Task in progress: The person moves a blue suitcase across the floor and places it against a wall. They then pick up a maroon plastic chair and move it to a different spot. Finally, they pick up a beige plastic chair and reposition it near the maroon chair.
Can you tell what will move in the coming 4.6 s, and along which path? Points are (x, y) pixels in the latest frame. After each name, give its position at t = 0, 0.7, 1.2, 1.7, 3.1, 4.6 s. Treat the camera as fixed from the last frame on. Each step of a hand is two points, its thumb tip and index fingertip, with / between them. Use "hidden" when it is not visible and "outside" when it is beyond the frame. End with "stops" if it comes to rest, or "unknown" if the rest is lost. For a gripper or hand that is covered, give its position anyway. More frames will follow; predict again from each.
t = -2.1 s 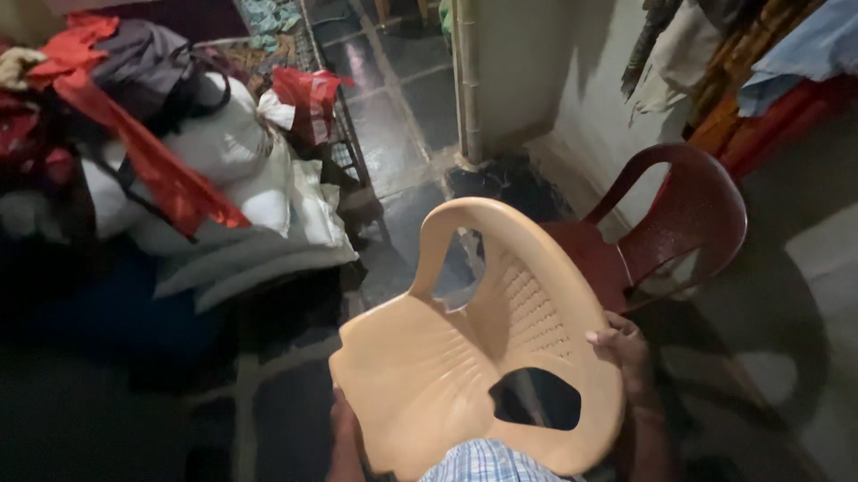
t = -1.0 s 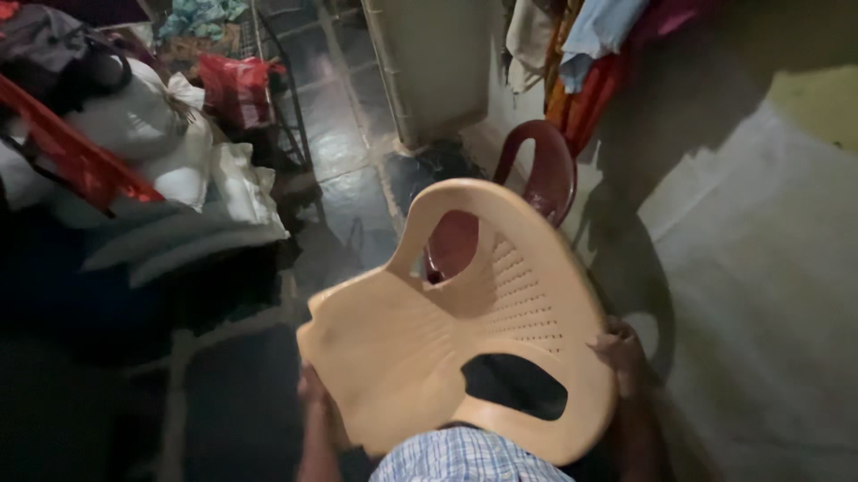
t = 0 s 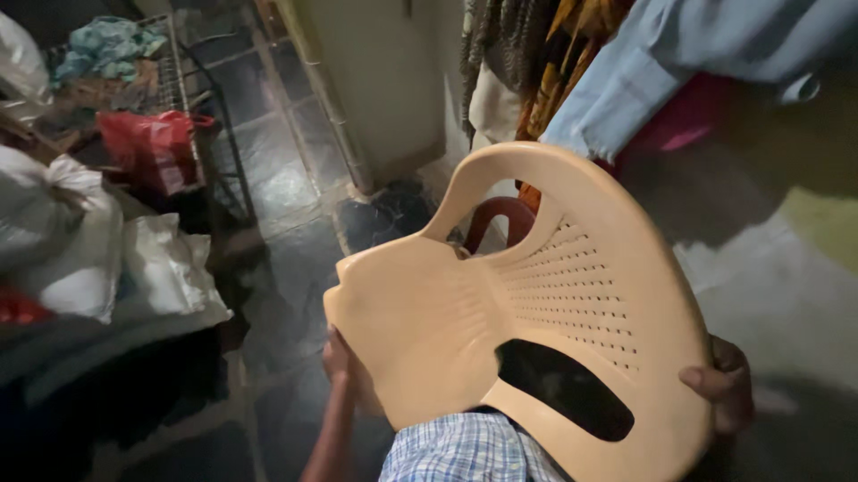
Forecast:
beige plastic chair: (507, 315) (484, 314) (478, 311) (478, 299) (492, 285) (492, 285)
left hand: (333, 325)/(353, 334) (371, 323)/(380, 337) (408, 377)/(413, 391) (393, 396)/(401, 402) outside/(273, 481) (230, 292)/(215, 278)
right hand: (692, 371)/(653, 334) (592, 284)/(586, 286) (545, 287)/(552, 295) (538, 288)/(551, 285) (342, 432)/(334, 408) (259, 256)/(258, 236)

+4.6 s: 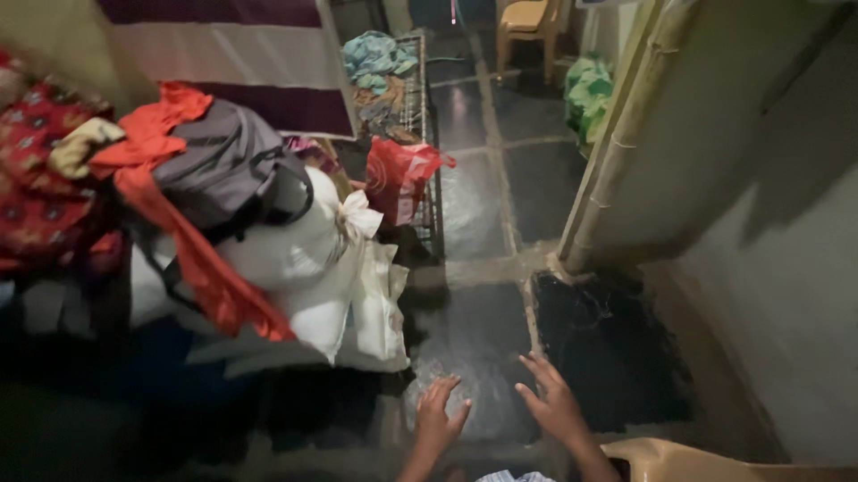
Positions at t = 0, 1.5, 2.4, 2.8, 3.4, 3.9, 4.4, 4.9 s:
left hand: (467, 404)/(456, 380) (467, 191)/(460, 180) (473, 88)/(465, 76) (483, 64)/(476, 54) (487, 20)/(487, 11) (499, 6)/outside outside outside
right hand: (520, 386)/(523, 356) (515, 180)/(518, 167) (504, 72)/(507, 61) (511, 56)/(514, 47) (501, 17)/(506, 8) outside outside outside

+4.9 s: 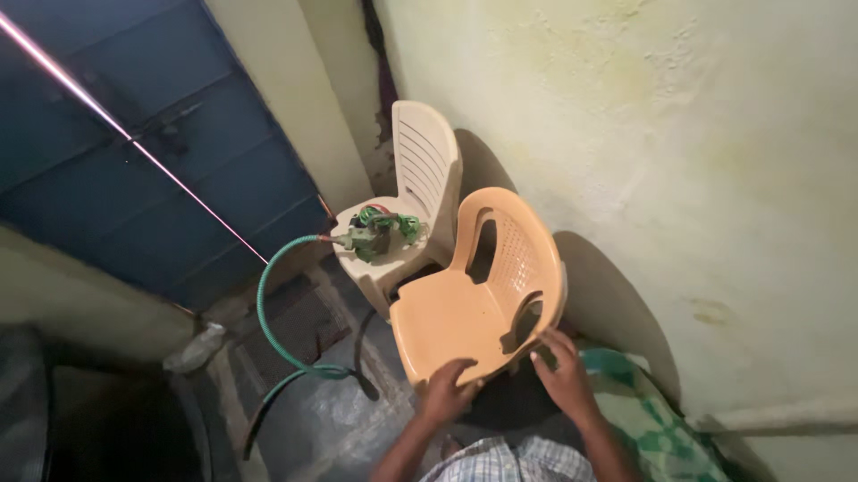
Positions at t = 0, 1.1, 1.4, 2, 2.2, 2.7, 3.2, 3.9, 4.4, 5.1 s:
glossy beige plastic chair: (480, 297) (474, 325) (447, 341) (447, 358) (438, 365) (412, 383) (413, 374) (451, 367) (460, 351) (475, 338)
left hand: (478, 380)/(471, 360) (483, 378)/(472, 360) (509, 389)/(495, 367) (513, 406)/(516, 401) (513, 425)/(512, 406) (487, 456)/(484, 428) (457, 422)/(465, 446) (389, 412)/(386, 415) (372, 390)/(389, 395) (345, 376)/(376, 371)
right hand: (535, 355)/(539, 332) (516, 294)/(528, 272) (476, 308)/(485, 293) (514, 305)/(519, 289) (528, 325)/(535, 309) (478, 380)/(468, 367) (469, 441)/(456, 430) (500, 428)/(487, 416) (530, 432)/(520, 414) (569, 423)/(558, 400)

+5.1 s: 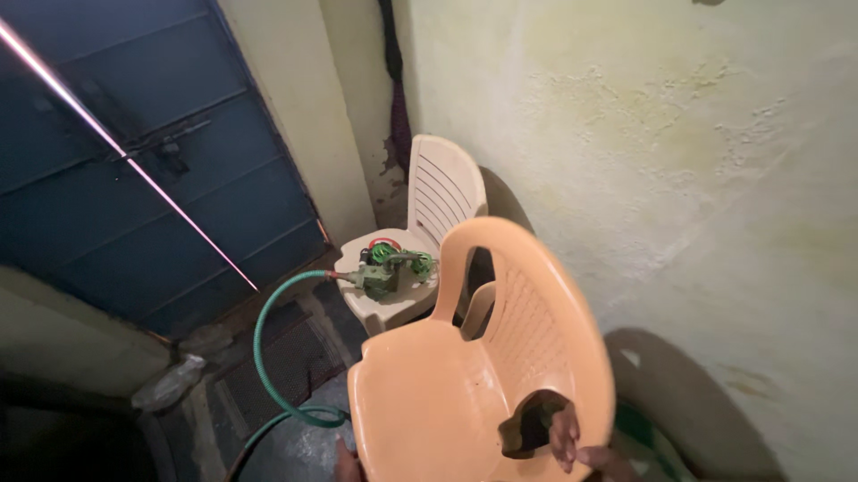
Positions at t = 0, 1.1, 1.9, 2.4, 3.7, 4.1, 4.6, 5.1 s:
glossy beige plastic chair: (480, 368) (481, 460) outside outside outside outside outside outside
left hand: (347, 414)/(379, 407) outside outside outside outside outside outside outside
right hand: (594, 467)/(580, 440) outside outside outside unknown

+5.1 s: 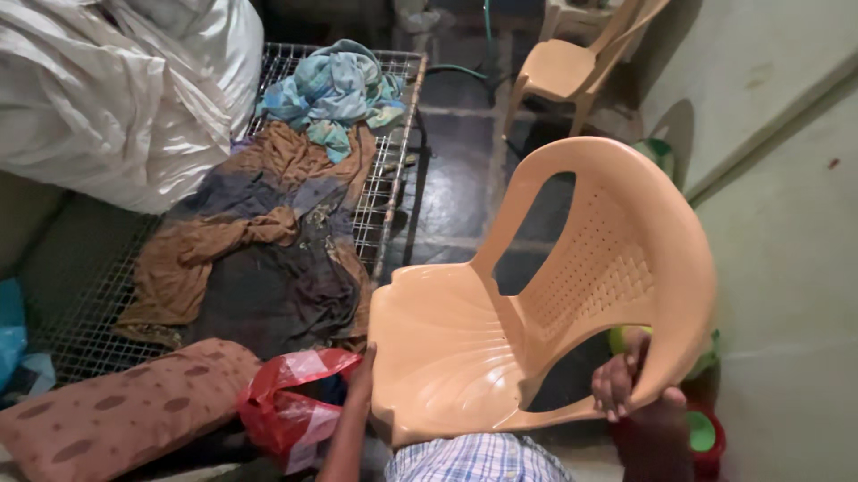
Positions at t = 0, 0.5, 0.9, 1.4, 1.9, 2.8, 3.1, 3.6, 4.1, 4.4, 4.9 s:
glossy beige plastic chair: (530, 319) (524, 366) (531, 421) outside outside outside outside outside outside outside outside
left hand: (375, 343)/(388, 355) (348, 386)/(367, 389) (333, 455)/(349, 455) outside outside outside outside outside outside outside outside
right hand: (678, 394)/(633, 364) outside outside outside unknown

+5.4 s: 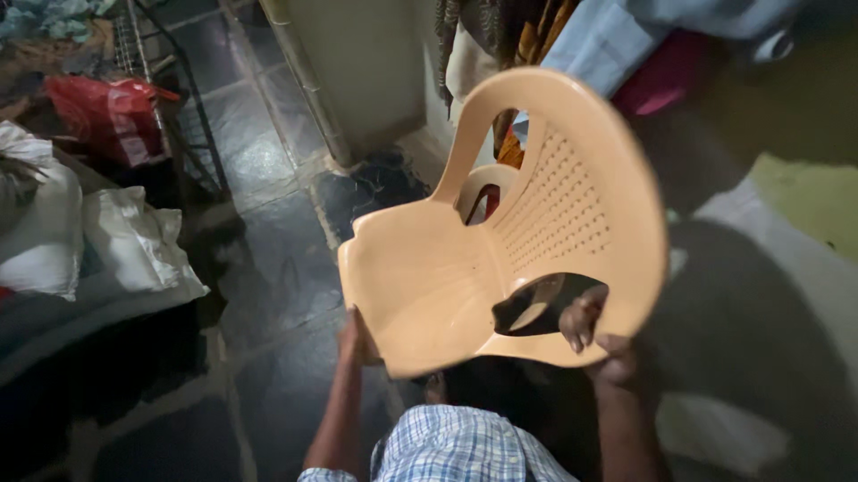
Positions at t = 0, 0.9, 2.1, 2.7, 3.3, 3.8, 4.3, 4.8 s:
glossy beige plastic chair: (499, 248) (496, 269) (483, 257) (483, 257) (483, 257) hidden hidden hidden
left hand: (359, 304)/(368, 308) (426, 320)/(427, 320) (331, 392)/(297, 375) (259, 370)/(233, 355) (242, 283)/(225, 274) (211, 206)/(199, 199) (166, 139)/(160, 134) (157, 74)/(153, 71)
right hand: (605, 339)/(588, 306) (537, 312)/(563, 299) (392, 393)/(397, 356) (297, 350)/(298, 313) (270, 258)/(268, 228) (247, 181)/(244, 156) (194, 132)/(194, 108) (184, 68)/(185, 47)

